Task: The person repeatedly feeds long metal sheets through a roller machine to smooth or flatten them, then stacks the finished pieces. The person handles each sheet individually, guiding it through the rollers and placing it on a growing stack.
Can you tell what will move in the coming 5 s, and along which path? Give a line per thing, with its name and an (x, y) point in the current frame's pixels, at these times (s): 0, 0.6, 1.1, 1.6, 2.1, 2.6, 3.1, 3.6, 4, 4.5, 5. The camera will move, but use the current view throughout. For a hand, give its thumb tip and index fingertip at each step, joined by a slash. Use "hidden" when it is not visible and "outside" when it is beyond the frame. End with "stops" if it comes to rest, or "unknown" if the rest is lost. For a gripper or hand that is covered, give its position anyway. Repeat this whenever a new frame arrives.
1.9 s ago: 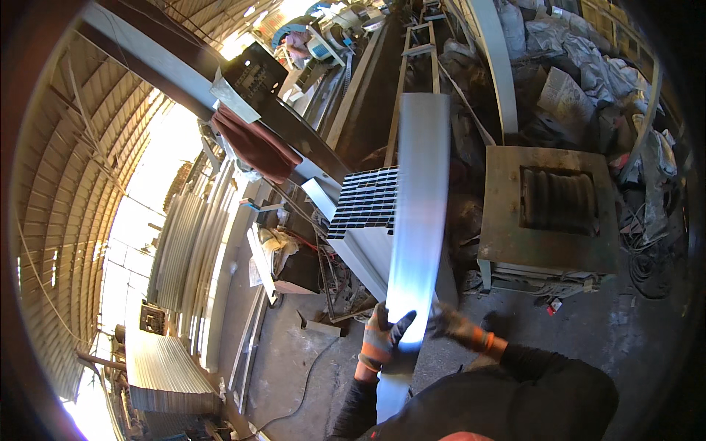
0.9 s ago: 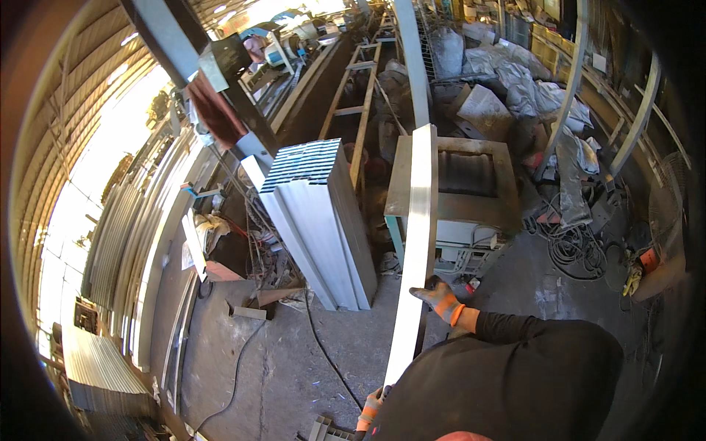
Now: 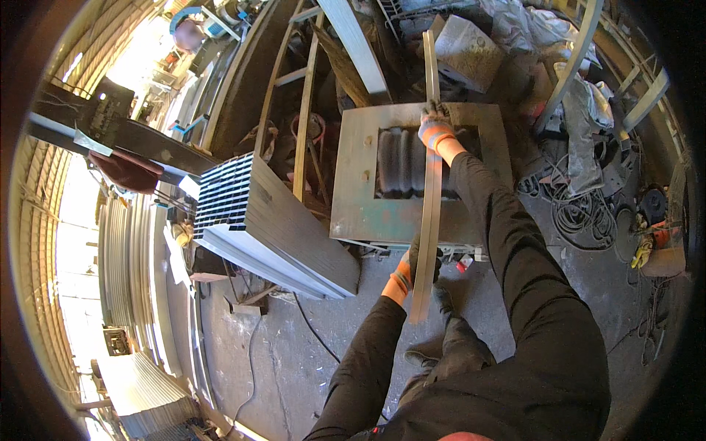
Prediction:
pair of long rectangular metal tubes: (432, 180) (419, 289) (405, 349) (417, 212) (430, 205) (417, 313) (418, 318) (427, 172) (423, 208) (407, 316) (410, 280)
left hand: (419, 235)/(438, 256) (396, 360)/(409, 374) (377, 415)/(390, 421) (399, 296)/(409, 279) (424, 282)/(417, 279) (395, 396)/(398, 386) (402, 418)/(385, 406) (428, 272)/(411, 261) (420, 325)/(404, 316) (392, 418)/(381, 411) (385, 388)/(386, 376)
right hand: (421, 123)/(421, 113) (413, 258)/(414, 235) (393, 346)/(395, 327) (405, 170)/(410, 156) (414, 164)/(419, 144) (398, 316)/(407, 291) (404, 329)/(407, 306) (418, 132)/(423, 111) (412, 186)/(419, 160) (393, 332)/(402, 310) (415, 273)/(423, 251)

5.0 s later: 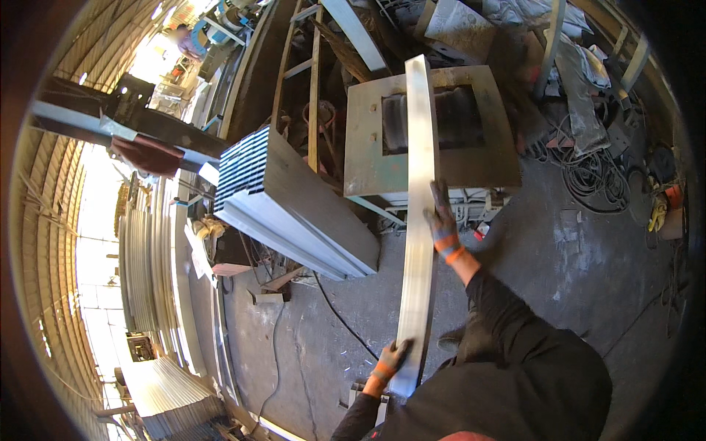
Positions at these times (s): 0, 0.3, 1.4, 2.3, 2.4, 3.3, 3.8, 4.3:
pair of long rectangular metal tubes: (421, 223) (422, 147) (417, 306) (421, 323) (410, 330) (364, 312) (432, 215) (441, 154)
left hand: (406, 349)/(407, 335) (418, 239)/(422, 226) (404, 395)/(391, 393) (404, 413)/(392, 410) (392, 419)/(381, 419) (371, 420)/(362, 414) (404, 320)/(418, 330) (429, 243)/(448, 263)
right hand: (424, 211)/(428, 185) (403, 117)/(406, 100) (396, 305)/(403, 281) (399, 345)/(399, 313) (398, 365)/(378, 345) (354, 280)/(355, 259) (423, 168)/(432, 140) (425, 98)/(426, 82)

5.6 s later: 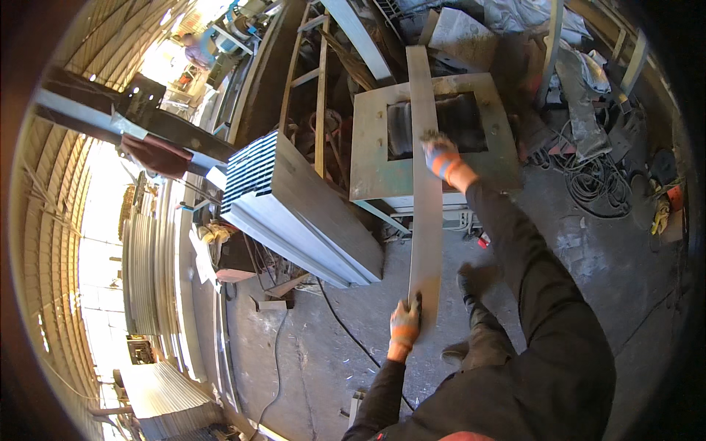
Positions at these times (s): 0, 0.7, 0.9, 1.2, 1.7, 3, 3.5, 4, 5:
pair of long rectangular metal tubes: (428, 193) (440, 213) (437, 262) (437, 305) (440, 222) (421, 288) (430, 195) (429, 173) (424, 333)
left hand: (416, 310)/(416, 299) (424, 321)/(422, 323) (419, 368)/(417, 364) (416, 406)/(413, 403) (437, 358)/(417, 350) (402, 421)/(394, 407) (425, 304)/(412, 304) (429, 288)/(415, 290) (400, 432)/(386, 429)
right hand: (423, 157)/(421, 145) (421, 183)/(427, 159) (420, 237)/(427, 210) (419, 297)/(427, 270) (429, 196)/(430, 174) (410, 295)/(417, 268) (416, 162)/(412, 140) (410, 157)/(415, 133) (402, 348)/(431, 319)

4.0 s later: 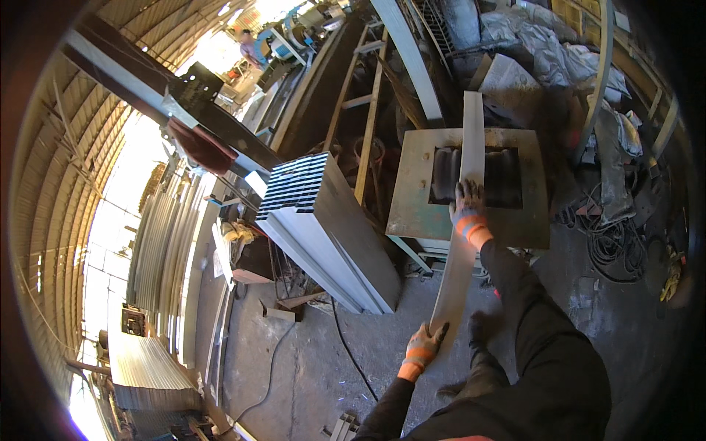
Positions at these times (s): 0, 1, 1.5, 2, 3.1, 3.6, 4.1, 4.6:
pair of long rectangular metal tubes: (467, 223) (432, 370) (421, 370) (411, 383) (419, 356) (450, 264) (475, 204) (462, 278)
left hand: (446, 330)/(432, 329) outside (369, 440)/(366, 436) outside outside/(378, 440) (424, 352)/(422, 348) (457, 264)/(456, 270) (424, 376)/(425, 373)
right hand: (451, 204)/(460, 182) (408, 381)/(441, 359) (427, 379)/(423, 379) (417, 388)/(403, 389) (421, 355)/(424, 352) (442, 233)/(455, 211) (462, 162)/(468, 147) (446, 271)/(451, 258)

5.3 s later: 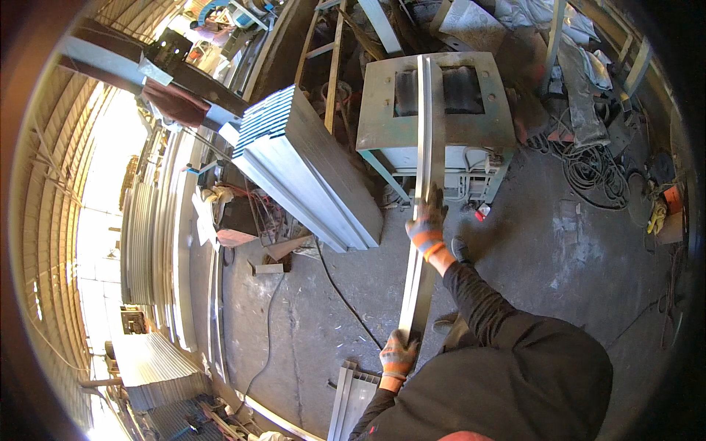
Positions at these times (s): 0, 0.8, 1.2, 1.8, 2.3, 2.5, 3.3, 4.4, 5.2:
pair of long rectangular metal tubes: (427, 209) (429, 104) (428, 153) (404, 266) (326, 307) (224, 313) (416, 211) (433, 134) (420, 229)
left hand: (416, 339)/(400, 335) (428, 173)/(417, 180) (413, 256)/(405, 258) (388, 356)/(381, 350) (301, 392)/(278, 392) (271, 410)/(251, 416) (382, 357)/(384, 349) (409, 226)/(410, 238) (394, 353)/(386, 358)
right hand: (410, 218)/(418, 192) (416, 83)/(417, 70) (413, 141)/(416, 123) (394, 248)/(394, 224) (346, 309)/(333, 292) (249, 322)/(241, 299) (418, 180)/(418, 179) (418, 100)/(426, 83) (403, 222)/(420, 187)

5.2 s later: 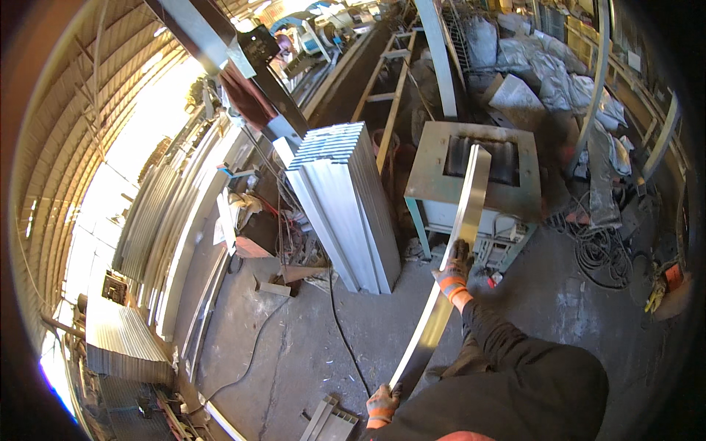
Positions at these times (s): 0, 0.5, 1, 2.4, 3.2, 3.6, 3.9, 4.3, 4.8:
pair of long rectangular metal tubes: (450, 276) (464, 218) (476, 172) (409, 260) (296, 237) (304, 219) (298, 223) (316, 215) (318, 210)
left hand: (399, 386)/(388, 390) (432, 319)/(426, 325) (457, 238)/(450, 244) (358, 383)/(351, 382) (314, 228)/(289, 224) (322, 237)/(299, 225) (299, 236)/(289, 222) (275, 239)/(270, 238) (285, 229)/(283, 231)
right hand: (436, 267)/(457, 239) (470, 196)/(478, 178) (466, 148)/(472, 136) (416, 256)/(414, 248) (339, 271)/(337, 251) (298, 223)/(297, 203) (302, 216)/(304, 207) (321, 206)/(324, 198) (327, 203)/(329, 195)

